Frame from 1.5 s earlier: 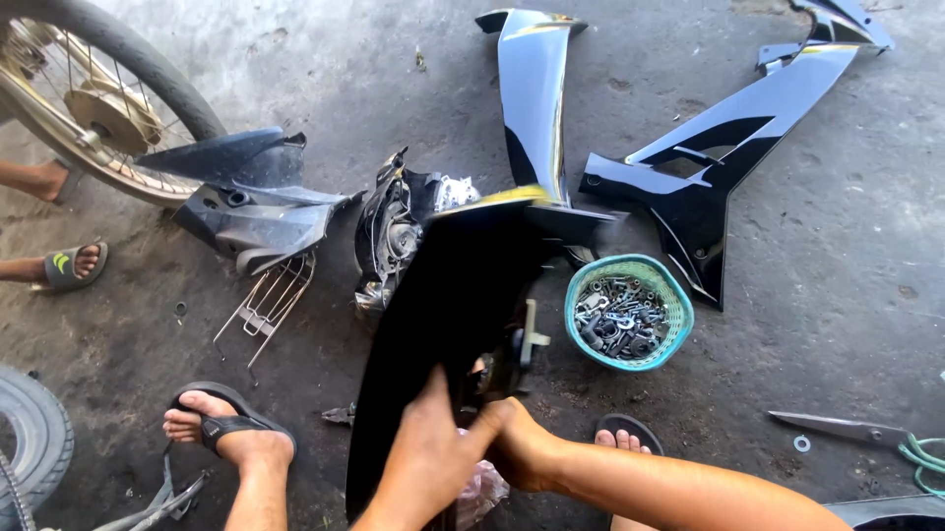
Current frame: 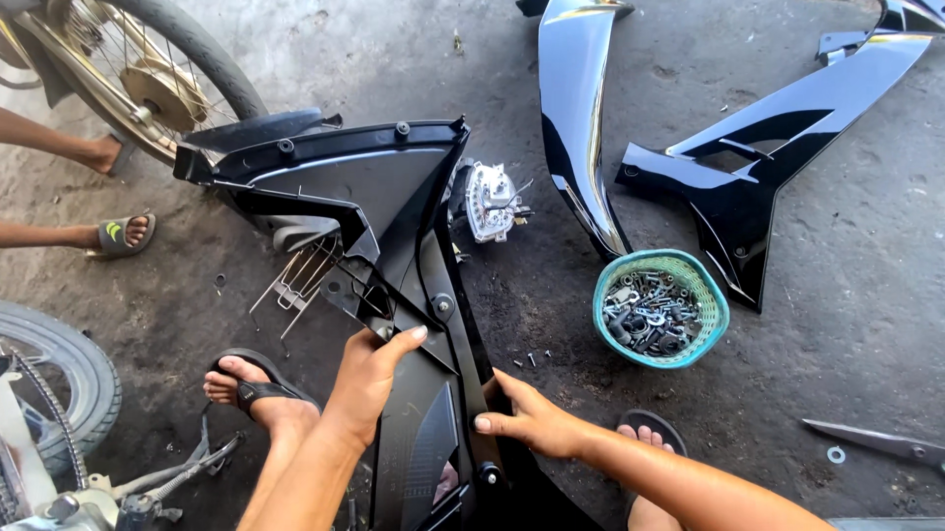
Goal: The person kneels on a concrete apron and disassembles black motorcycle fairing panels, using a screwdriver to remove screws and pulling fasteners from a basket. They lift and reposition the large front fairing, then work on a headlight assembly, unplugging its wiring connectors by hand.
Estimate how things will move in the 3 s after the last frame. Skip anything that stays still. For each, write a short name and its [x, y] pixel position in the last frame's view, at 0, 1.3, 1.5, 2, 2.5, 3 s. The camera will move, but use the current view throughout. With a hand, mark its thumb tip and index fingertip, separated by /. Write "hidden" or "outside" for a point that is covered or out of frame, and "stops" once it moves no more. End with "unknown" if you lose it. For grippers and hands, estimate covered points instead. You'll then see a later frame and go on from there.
large assembled black fairing: [413, 317] [480, 271] [518, 256] [591, 258] [579, 283] [591, 195]
left hand: [418, 332]/[423, 331] [435, 423]/[468, 380] [434, 434]/[467, 390] [413, 390]/[447, 338] [468, 341]/[507, 302] [584, 271]/[630, 251]
right hand: [478, 421]/[465, 383] [512, 328]/[512, 278] [532, 336]/[536, 297] [537, 368]/[534, 314] [582, 447]/[554, 393] [818, 377]/outside

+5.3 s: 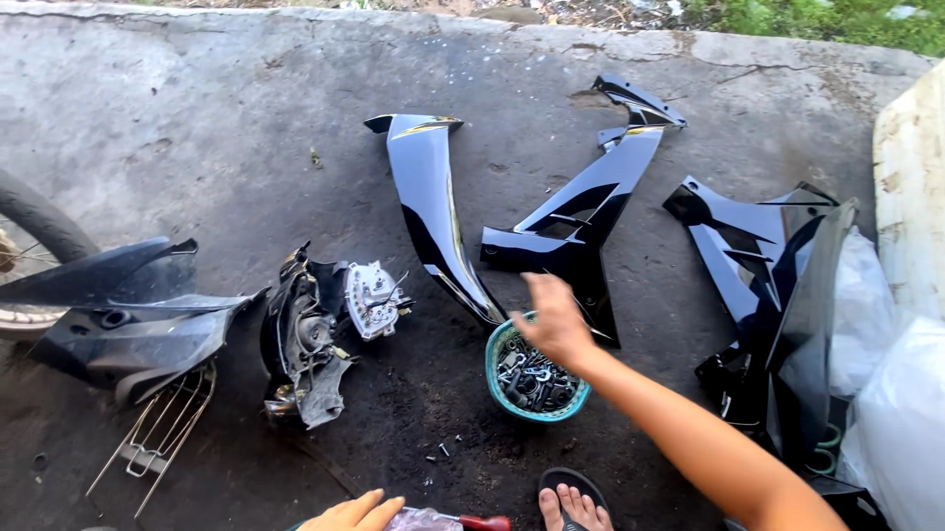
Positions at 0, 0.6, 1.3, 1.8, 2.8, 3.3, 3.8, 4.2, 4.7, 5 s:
curved glossy black panel with yellow stripe: [431, 214] [441, 174] [150, 336] [160, 365] [435, 477] [337, 506] [312, 526] [288, 486] outside outside
angular black vented side panel: [583, 218] [583, 218] [583, 218] [583, 218] [733, 183] [766, 316] outside outside outside outside
left hand: [380, 530]/[397, 499] [391, 519]/[394, 452] [288, 460]/[254, 447] [287, 468]/[263, 439] outside/[324, 495] outside/[307, 522] outside/[277, 513] [286, 525]/[289, 485] outside/[319, 528] outside
right hand: [516, 316]/[532, 272] [459, 282]/[480, 237] outside/[403, 447] [578, 250]/[619, 236] [800, 161]/[781, 175] unknown

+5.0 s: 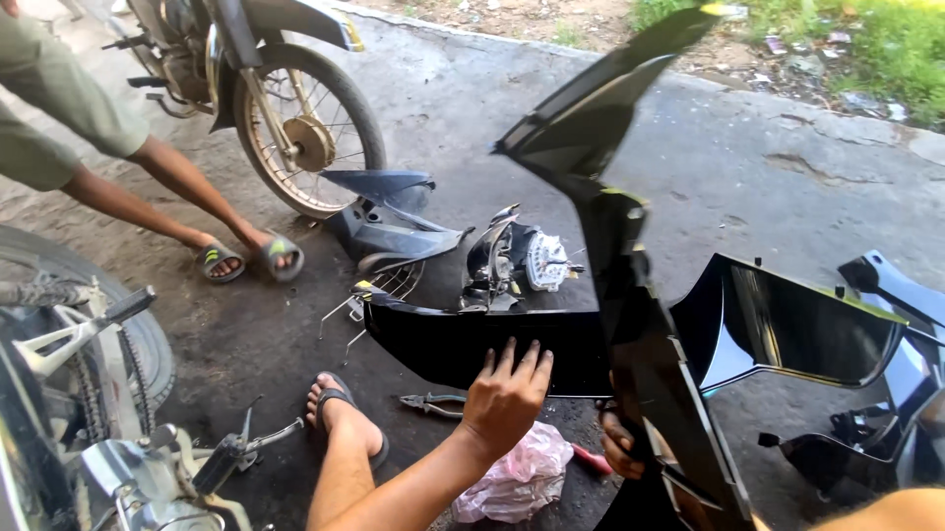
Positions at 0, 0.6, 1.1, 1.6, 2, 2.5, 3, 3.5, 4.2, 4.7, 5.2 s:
curved glossy black panel with yellow stripe: [583, 351] [667, 350] [668, 359] [664, 359] [623, 376] [594, 363] [532, 285] [552, 292] [460, 278] [447, 267] [458, 244]
angular black vented side panel: [650, 354] [626, 360] [610, 362] [604, 366] [566, 375] [564, 375] [682, 324] [710, 320] outside [804, 250] [786, 269]
left hand: [535, 377]/[544, 349] [547, 393]/[540, 346] [503, 354]/[496, 319] [525, 353]/[513, 323] [528, 391]/[522, 354] [509, 391]/[522, 361] [512, 332]/[495, 291] [536, 364]/[510, 327] [465, 339]/[440, 310] [442, 327]/[435, 309] [450, 307]/[451, 301]
right hand: [630, 391]/[621, 438] [625, 387]/[623, 429] [627, 390]/[605, 415] [625, 392]/[608, 416] [604, 415]/[592, 437] [599, 396]/[589, 434] [680, 426]/[600, 404] [687, 395]/[589, 347] [885, 316]/[843, 319] [870, 201]/[848, 215] [839, 250]/[836, 257]

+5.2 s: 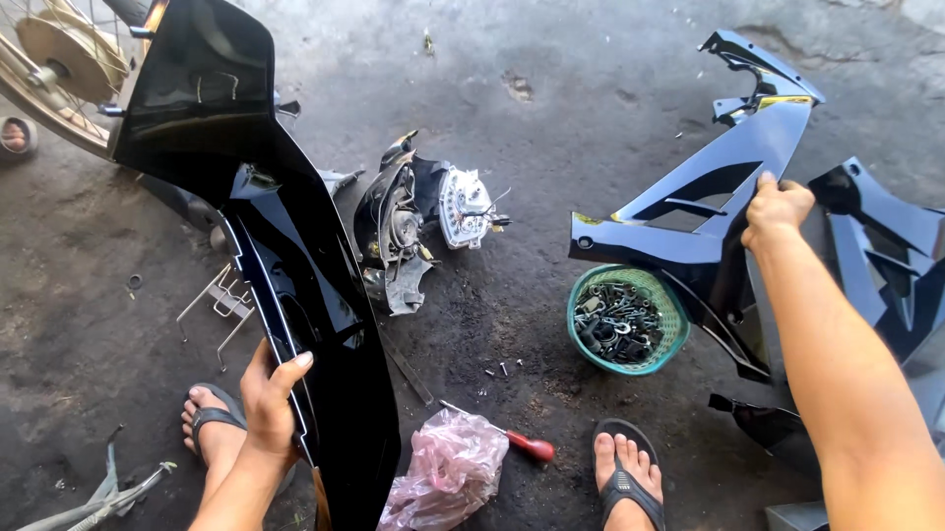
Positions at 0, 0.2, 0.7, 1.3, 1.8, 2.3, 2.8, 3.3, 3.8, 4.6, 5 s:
curved glossy black panel with yellow stripe: [295, 258] [305, 255] [333, 261] [304, 261] [279, 268] [279, 273] [280, 266] [326, 256] [417, 292] [542, 118] [522, 133]
angular black vented side panel: [709, 199] [695, 195] [660, 194] [649, 206] stops
few small silver screws: [502, 367] [502, 367] [502, 367] [502, 367] [502, 367] [456, 379] hidden hidden hidden hidden hidden
left hand: [300, 358]/[305, 339] [312, 350]/[314, 332] [317, 385]/[321, 364] [304, 357]/[309, 341] [272, 357]/[281, 335] [275, 369]/[282, 353] [279, 366]/[284, 354] [318, 362]/[326, 348] [413, 350]/[423, 321] [420, 421]/[422, 397] [426, 408]/[429, 385]
right hand: [765, 172]/[761, 180] [749, 166]/[744, 169] [700, 187]/[720, 170] [548, 288]/[544, 277] [477, 377]/[480, 370] [463, 389]/[459, 384] [473, 374]/[466, 361] [501, 348]/[508, 336] [481, 476]/[458, 378] [499, 179]/[550, 145] [474, 192]/[536, 162]

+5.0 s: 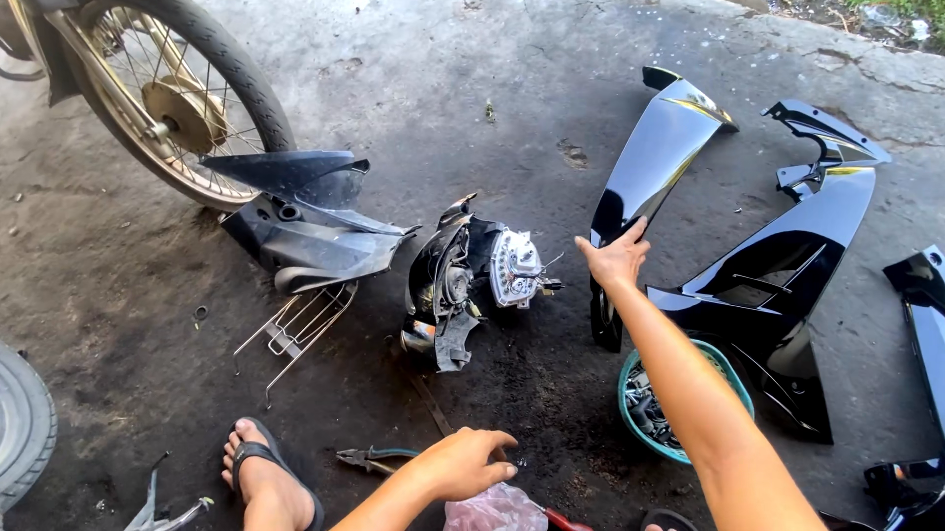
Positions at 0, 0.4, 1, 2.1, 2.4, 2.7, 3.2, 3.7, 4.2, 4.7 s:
white instrument cluster with wiring connectors: [515, 268] [515, 268] [514, 333] outside outside [561, 522] outside outside [578, 530] outside
left hand: [511, 473]/[513, 444] [508, 477]/[511, 449] [440, 379]/[454, 372] outside/[547, 513] outside/[546, 497] [551, 519]/[564, 455] [548, 482]/[550, 455] [548, 472]/[550, 454] [512, 420]/[540, 438] [518, 440]/[527, 421]
right hand: [578, 240]/[650, 216] [520, 273]/[534, 250] [543, 347]/[537, 336] [555, 488]/[548, 491] [560, 496]/[553, 467] [565, 507]/[561, 479] [567, 503]/[567, 474] [584, 477]/[583, 478] [590, 472]/[588, 467] [595, 473]/[590, 469]

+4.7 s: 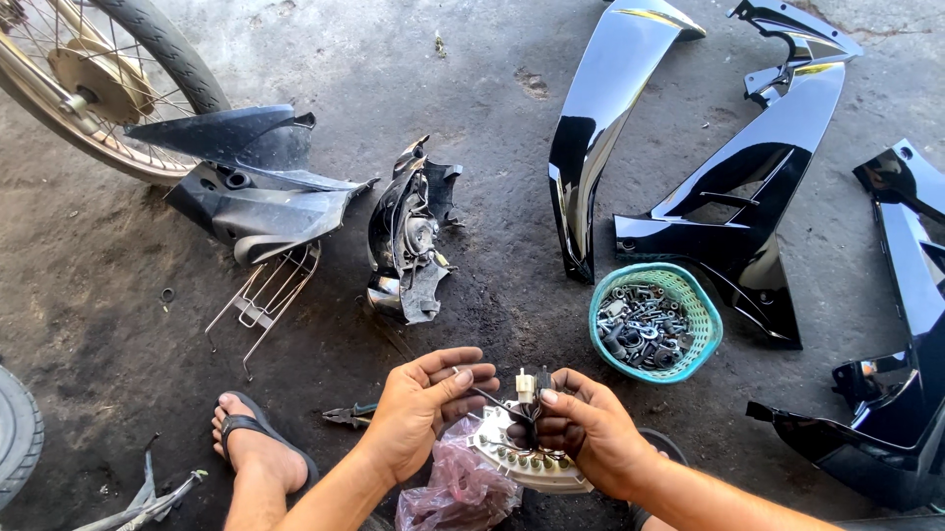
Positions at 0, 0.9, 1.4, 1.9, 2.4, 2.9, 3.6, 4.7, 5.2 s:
white instrument cluster with wiring connectors: [529, 454] [523, 482] [529, 480] [530, 490] [529, 488] [526, 490] [527, 485] [528, 475] [521, 487]
left hand: [467, 371]/[478, 353] [498, 397]/[497, 415] [511, 411]/[509, 408] [510, 442]/[510, 433] [510, 410]/[497, 422] [508, 417]/[497, 432] [491, 424]/[503, 417] [499, 414]/[507, 417] [494, 408]/[506, 417]
right hand: [548, 393]/[546, 390] [539, 411]/[523, 417] [533, 412]/[526, 414] [529, 411]/[521, 417] [534, 405]/[524, 412] [527, 416]/[517, 419] [531, 410]/[521, 413] [519, 435]/[518, 428] [527, 420]/[513, 412]

